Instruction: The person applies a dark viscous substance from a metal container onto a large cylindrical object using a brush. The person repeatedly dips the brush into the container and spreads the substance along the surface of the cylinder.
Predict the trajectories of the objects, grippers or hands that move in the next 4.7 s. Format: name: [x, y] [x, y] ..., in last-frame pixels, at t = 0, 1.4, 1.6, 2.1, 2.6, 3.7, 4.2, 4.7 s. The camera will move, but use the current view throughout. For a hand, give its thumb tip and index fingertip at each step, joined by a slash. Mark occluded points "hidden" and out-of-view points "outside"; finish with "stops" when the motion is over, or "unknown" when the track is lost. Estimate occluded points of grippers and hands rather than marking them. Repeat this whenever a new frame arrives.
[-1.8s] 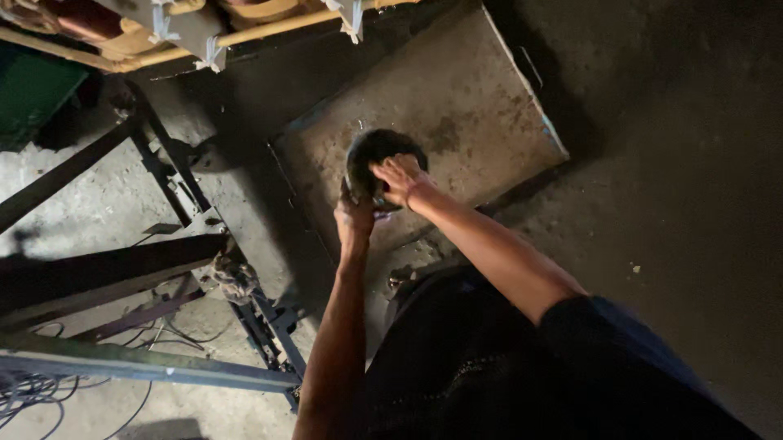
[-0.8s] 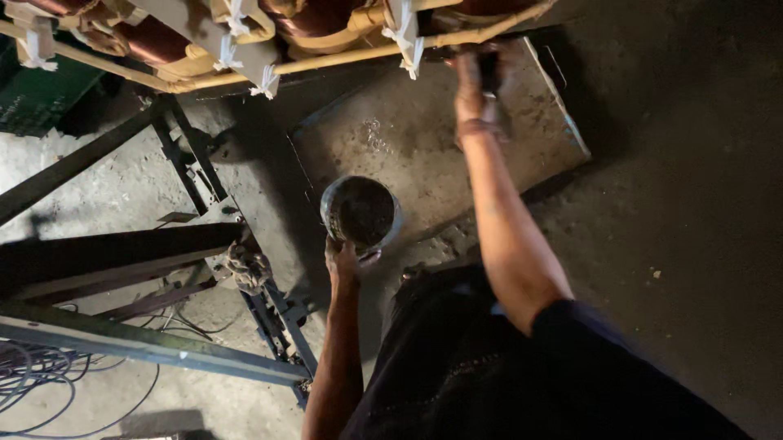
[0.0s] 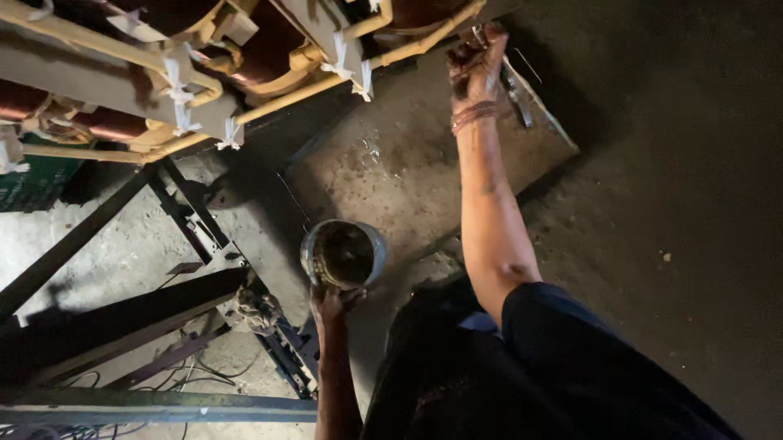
round metal can: [343, 255] [324, 287] [317, 300] [302, 325] [313, 334] [312, 269] [335, 271] [335, 319]
black-handled paintbrush: [502, 71] [447, 96] [455, 97] [318, 148] [271, 151] [321, 266] [325, 119] [326, 136]
left hand: [334, 277]/[319, 268] [318, 315]/[312, 306] [309, 327]/[301, 320] [296, 351]/[286, 346] [308, 361]/[302, 351] [299, 292]/[291, 284] [328, 297]/[316, 288] [323, 342]/[322, 336]
right hand: [511, 23]/[483, 17] [448, 45]/[424, 47] [456, 48]/[434, 54] [302, 120]/[312, 119] [251, 142]/[258, 128] [314, 283]/[311, 269] [298, 110]/[313, 94] [348, 118]/[320, 120]

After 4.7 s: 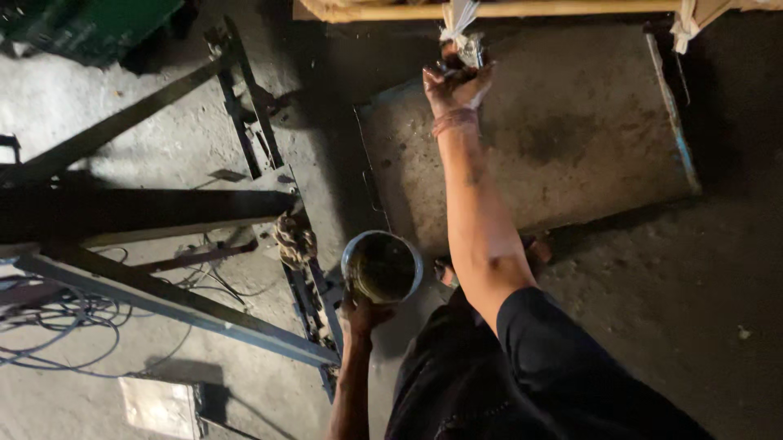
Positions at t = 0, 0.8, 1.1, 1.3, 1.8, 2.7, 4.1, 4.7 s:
round metal can: [382, 268] [367, 266] [388, 240] [407, 209] [430, 192] [417, 217] [456, 187] [418, 212]
black-handled paintbrush: [465, 59] [480, 77] [465, 175] [515, 142] [701, 22] [731, 27] [630, 59] [649, 77]
left hand: [365, 287]/[362, 281] [349, 287]/[350, 278] [366, 258]/[356, 245] [391, 229]/[380, 211] [410, 217]/[392, 199] [401, 242]/[390, 231] [429, 206]/[420, 181] [397, 231]/[387, 212]
right hand: [500, 45]/[467, 37] [498, 48]/[483, 37] [443, 180]/[444, 157] [387, 225]/[387, 203] [665, 3]/outside outside [617, 52]/[609, 38] [657, 34]/[614, 43]

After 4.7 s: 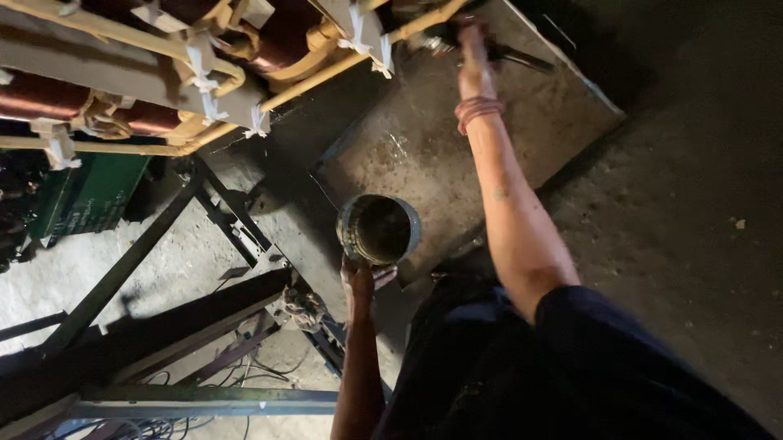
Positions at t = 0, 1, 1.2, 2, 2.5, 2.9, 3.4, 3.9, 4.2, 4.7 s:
round metal can: [378, 230] [382, 250] [385, 250] [386, 214] [397, 189] [399, 173] [384, 216] [387, 250] [384, 266] [383, 276]
black-handled paintbrush: [483, 50] [461, 54] [479, 47] [495, 25] [435, 153] [405, 174] [487, 41] [529, 54] [525, 45] [503, 43]
left hand: [366, 252]/[353, 240] [374, 275]/[363, 266] [376, 274]/[367, 266] [371, 236]/[362, 227] [383, 209]/[373, 191] [384, 197]/[380, 184] [369, 237]/[362, 226] [374, 272]/[367, 261] [377, 295]/[373, 284] [380, 300]/[372, 293]
right hand: [463, 21]/[448, 37] [407, 45]/[415, 32] [429, 27]/[435, 10] [454, 23]/[463, 4] [422, 149]/[426, 124] [397, 183]/[399, 161] [439, 11]/[437, 13] outside [524, 2]/outside [467, 14]/outside

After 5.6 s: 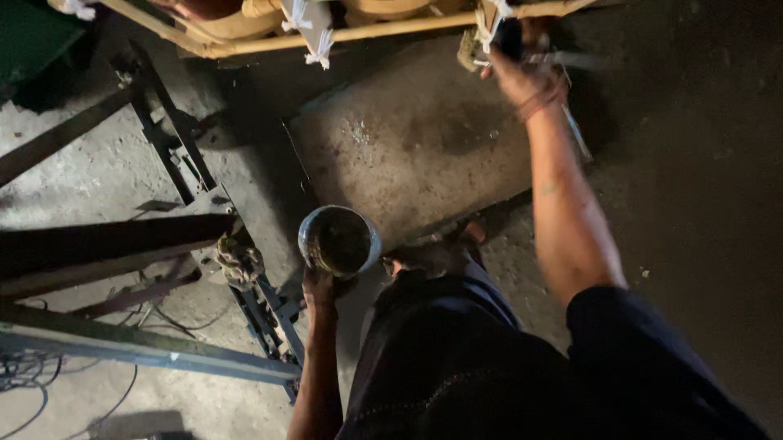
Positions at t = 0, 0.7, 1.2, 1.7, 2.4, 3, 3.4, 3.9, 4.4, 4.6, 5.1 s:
round metal can: [339, 242] [323, 256] [316, 264] [315, 290] [295, 305] [381, 278] [454, 224] [549, 192] [580, 163] [601, 188] [619, 226]
black-handled paintbrush: [520, 54] [546, 40] [551, 50] [479, 42] [402, 83] [547, 69] [492, 216] [537, 106] outside outside [521, 38]
left hand: [330, 265]/[319, 252] [326, 280]/[308, 271] [328, 283]/[308, 274] [305, 314]/[297, 306] [293, 335]/[279, 323] [384, 301]/[368, 297] [454, 257]/[431, 253] [553, 230]/[523, 221] [605, 188]/[572, 187] [641, 213]/[602, 212] [659, 248]/[622, 255]
right hand: [500, 40]/[508, 14] outside [534, 19]/[525, 17] [505, 26]/[477, 21] [379, 67]/[384, 52] [541, 54]/[553, 34] [493, 232]/[484, 216] [540, 204]/[532, 194] outside outside [504, 25]/[484, 44]

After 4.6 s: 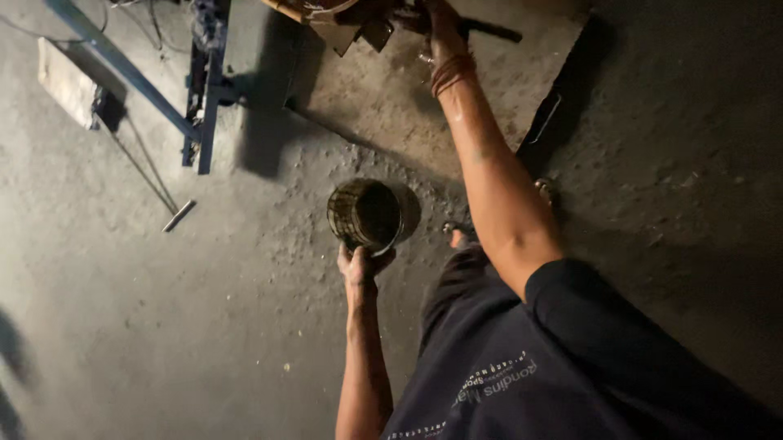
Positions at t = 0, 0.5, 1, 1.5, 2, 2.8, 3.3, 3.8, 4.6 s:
round metal can: [372, 215] [376, 249] [367, 234] [361, 230] [358, 223] [354, 236] [363, 228] [370, 224] [457, 142]
black-handled paintbrush: [455, 23] [415, 64] [408, 61] [440, 47] [414, 61] [417, 42] [433, 44] [402, 45] hidden
left hand: [363, 248]/[358, 228] [369, 278]/[359, 263] [358, 264]/[351, 246] [353, 259]/[344, 238] [347, 251]/[340, 228] [337, 260]/[333, 244] [346, 248]/[343, 231] [357, 248]/[349, 231] [459, 180]/[432, 180]
right hand: outside [400, 40]/[388, 41] [403, 40]/[393, 39] [425, 28]/[427, 26] [432, 46]/[421, 38] [403, 16]/outside [419, 10]/outside [389, 16]/[383, 14] [454, 160]/[452, 157]

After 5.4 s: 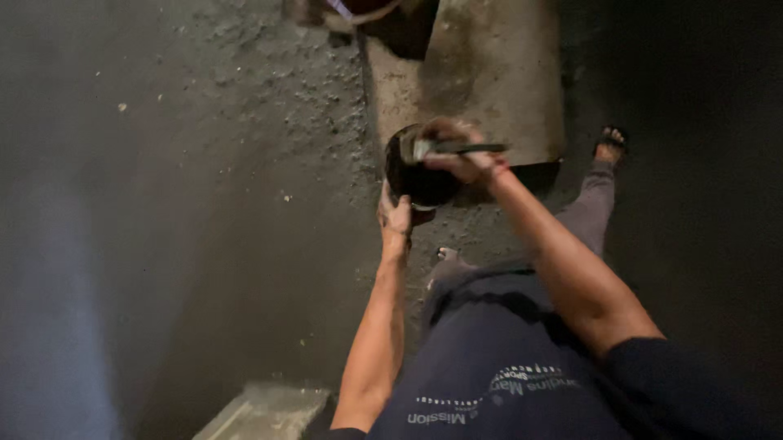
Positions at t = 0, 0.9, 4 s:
round metal can: [423, 167] [436, 208] [463, 218]
black-handled paintbrush: [450, 148] [477, 21] hidden
left hand: [405, 196]/[387, 173] [435, 240]/[430, 237] [466, 236]/[455, 246]
right hand: [429, 154]/[428, 134] [437, 22]/[433, 9] unknown

